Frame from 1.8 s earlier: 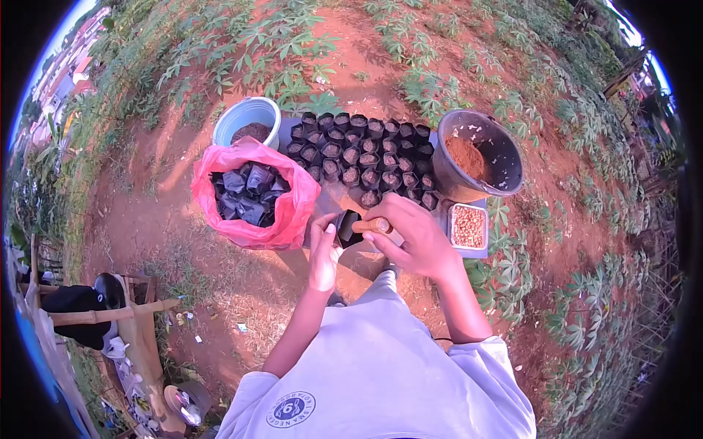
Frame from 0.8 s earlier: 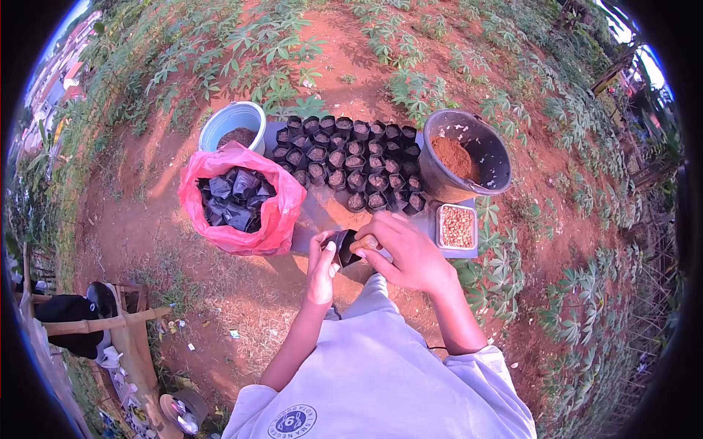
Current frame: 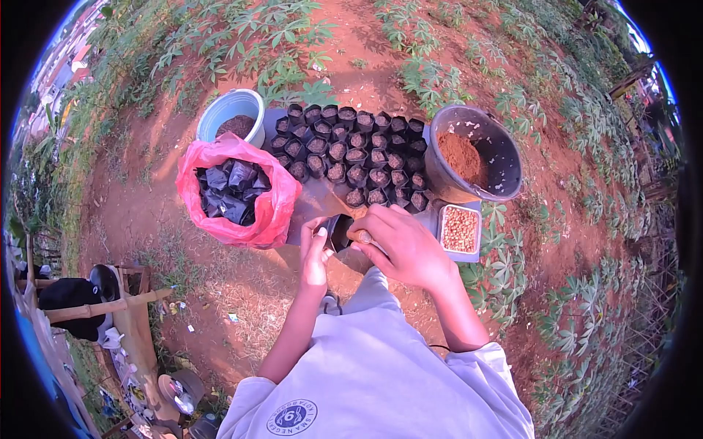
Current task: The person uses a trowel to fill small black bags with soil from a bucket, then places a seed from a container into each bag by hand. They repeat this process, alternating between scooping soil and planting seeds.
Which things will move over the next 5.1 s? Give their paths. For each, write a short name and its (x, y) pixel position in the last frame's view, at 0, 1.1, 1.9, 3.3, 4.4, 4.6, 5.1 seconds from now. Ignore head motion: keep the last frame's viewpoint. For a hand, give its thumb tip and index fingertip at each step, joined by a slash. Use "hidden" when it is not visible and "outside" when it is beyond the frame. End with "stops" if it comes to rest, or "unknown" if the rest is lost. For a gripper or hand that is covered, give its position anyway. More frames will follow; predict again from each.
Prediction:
small trowel with wooden handle: (354, 234) (514, 184) (498, 144) (471, 146) (469, 146) (470, 151) (471, 160)
small black planting bag: (337, 232) (389, 197) (445, 175) (426, 144) (437, 150) (439, 151) (450, 156)
left hand: (320, 229)/(324, 218) (370, 190)/(378, 184) (439, 170)/(437, 167) (415, 137)/(419, 137) (428, 144)/(429, 143) (432, 144)/(432, 143) (442, 149)/(441, 147)
right hand: (359, 250)/(357, 232) (539, 201)/(536, 196) (511, 157)/(508, 144) (479, 156)/(480, 150) (479, 157)/(480, 154) (480, 160)/(481, 159) (484, 170)/(482, 170)

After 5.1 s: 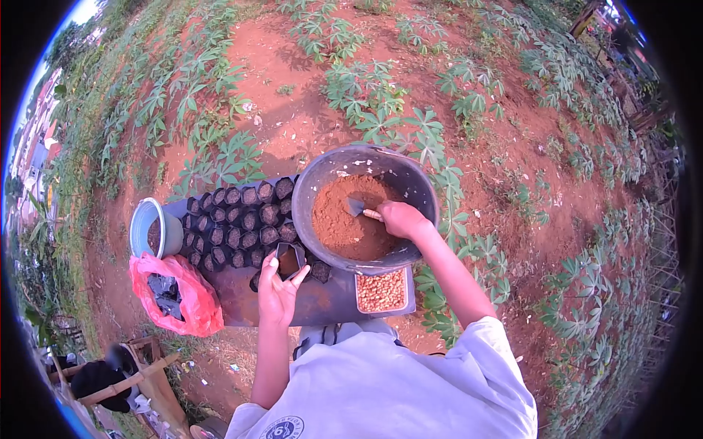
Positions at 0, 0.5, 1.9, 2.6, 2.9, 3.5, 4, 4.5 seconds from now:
small trowel with wooden handle: (368, 212) (371, 217) (211, 369) (185, 388) (192, 389) (216, 387) (337, 291) (366, 202)
small black planting bag: (289, 260) (289, 275) (201, 350) (197, 369) (207, 366) (225, 359) (257, 317) (299, 272)
left hand: (271, 261)/(279, 250) (274, 277)/(279, 265) (187, 351)/(192, 339) (181, 368)/(192, 357) (191, 365)/(203, 354) (207, 357)/(220, 347) (235, 312)/(251, 304) (280, 272)/(289, 260)
right hand: (387, 219)/(386, 218) (393, 220)/(391, 218) (234, 381)/(223, 370) (190, 397)/(182, 382) (196, 397)/(188, 384) (219, 397)/(215, 381) (345, 311)/(345, 284) (372, 213)/(367, 186)

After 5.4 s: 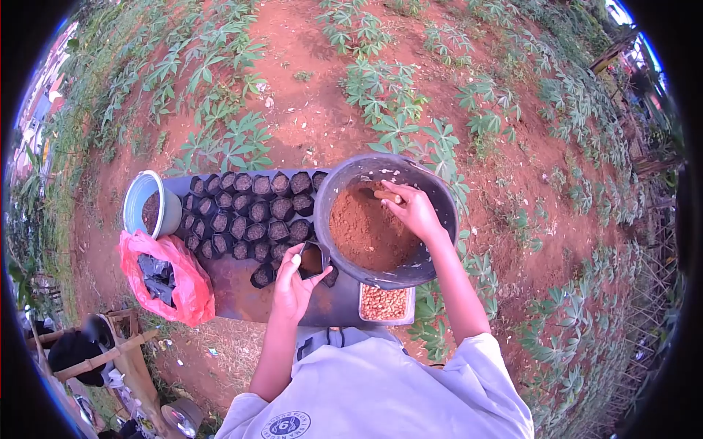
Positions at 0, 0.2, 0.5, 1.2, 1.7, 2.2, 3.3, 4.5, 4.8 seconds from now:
small trowel with wooden handle: (380, 194) (377, 199) (377, 205) (385, 213) (383, 213) (391, 219) (317, 345) (184, 397) (184, 390)
small black planting bag: (306, 264) (302, 260) (297, 254) (309, 268) (319, 279) (326, 295) (269, 321) (202, 372) (201, 371)
right hand: (387, 204)/(385, 183) (385, 208)/(385, 188) (387, 212)/(390, 197) (401, 218)/(401, 210) (395, 222)/(396, 209) (406, 227)/(409, 217) (363, 353)/(356, 345) (186, 400)/(185, 393) (184, 393)/(186, 386)

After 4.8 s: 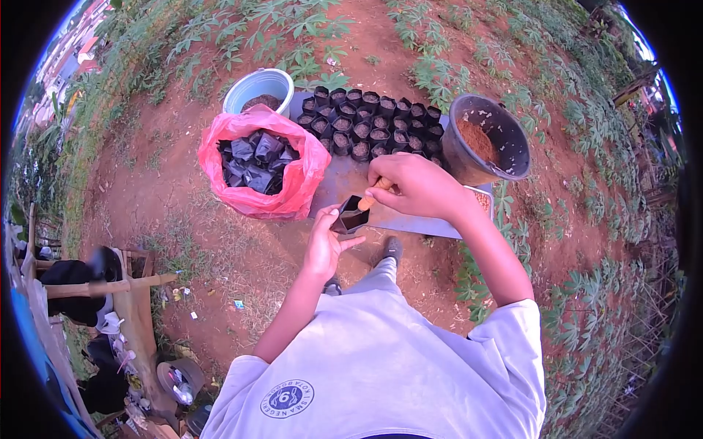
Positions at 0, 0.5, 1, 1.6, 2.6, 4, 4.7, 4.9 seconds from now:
small trowel with wooden handle: (373, 193) (393, 189) (398, 197) (391, 198) (523, 147) (497, 124) (494, 140) (497, 140)
small black planting bag: (350, 215) (370, 209) (373, 212) (367, 210) (444, 156) (473, 149) (478, 148) (480, 147)
left hand: (332, 212)/(341, 205) (356, 205)/(360, 197) (357, 208)/(365, 201) (350, 205)/(360, 199) (434, 148)/(436, 148) (467, 141)/(463, 143) (473, 141)/(467, 141) (475, 139)/(470, 141)
right hand: (373, 196)/(381, 184) (394, 191)/(402, 180) (400, 201)/(411, 190) (396, 205)/(406, 193) (535, 157)/(537, 150) (504, 134)/(499, 122) (507, 145)/(500, 137) (511, 147)/(504, 137)

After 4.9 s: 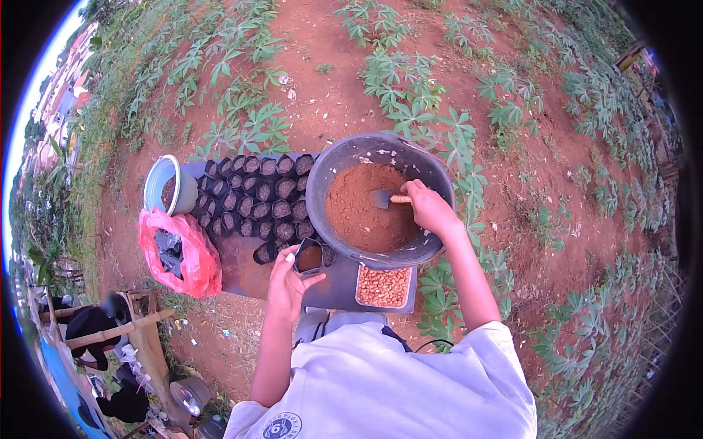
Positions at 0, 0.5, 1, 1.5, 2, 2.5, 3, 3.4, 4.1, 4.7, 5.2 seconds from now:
small trowel with wooden handle: (394, 199) (390, 197) (378, 217) (325, 280) (235, 315) (193, 336) (326, 286) (389, 244) (394, 185) (393, 191) (397, 195)
small black planting bag: (310, 256) (300, 263) (296, 262) (284, 263) (245, 286) (216, 306) (217, 300) (251, 277) (290, 258) (301, 255) (302, 260)
left hand: (289, 254)/(299, 247) (279, 262)/(289, 252) (273, 261)/(285, 250) (267, 265)/(276, 250) (230, 287)/(236, 272) (201, 303)/(210, 293) (203, 297)/(212, 289) (233, 275)/(245, 265) (271, 257)/(282, 246) (283, 256)/(291, 246) (283, 260)/(291, 250)
right hand: (420, 204)/(407, 192) (417, 204)/(410, 193) (414, 230)/(407, 219) (373, 291)/(362, 286) (261, 333)/(254, 317) (206, 352)/(206, 342) (356, 307)/(348, 298) (401, 272)/(404, 254) (419, 190)/(413, 181) (410, 196)/(405, 188) (411, 199)/(410, 194)

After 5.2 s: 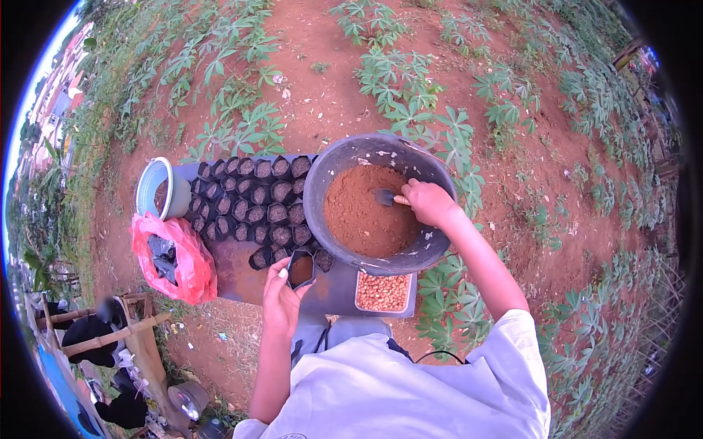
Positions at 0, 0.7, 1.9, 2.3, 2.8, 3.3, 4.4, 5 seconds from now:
small trowel with wooden handle: (398, 199) (394, 199) (397, 213) (394, 212) (369, 243) (250, 330) (168, 368) (169, 367)
small black planting bag: (301, 269) hidden (287, 252) (284, 266) (274, 277) (218, 306) (195, 342) (195, 342)
right hand: (412, 203)/(411, 197) (416, 206)/(410, 199) (419, 219)/(414, 213) (422, 220)/(413, 212) (413, 254)/(396, 241) (294, 351)/(269, 333) (180, 382)/(173, 374) (179, 378)/(174, 370)

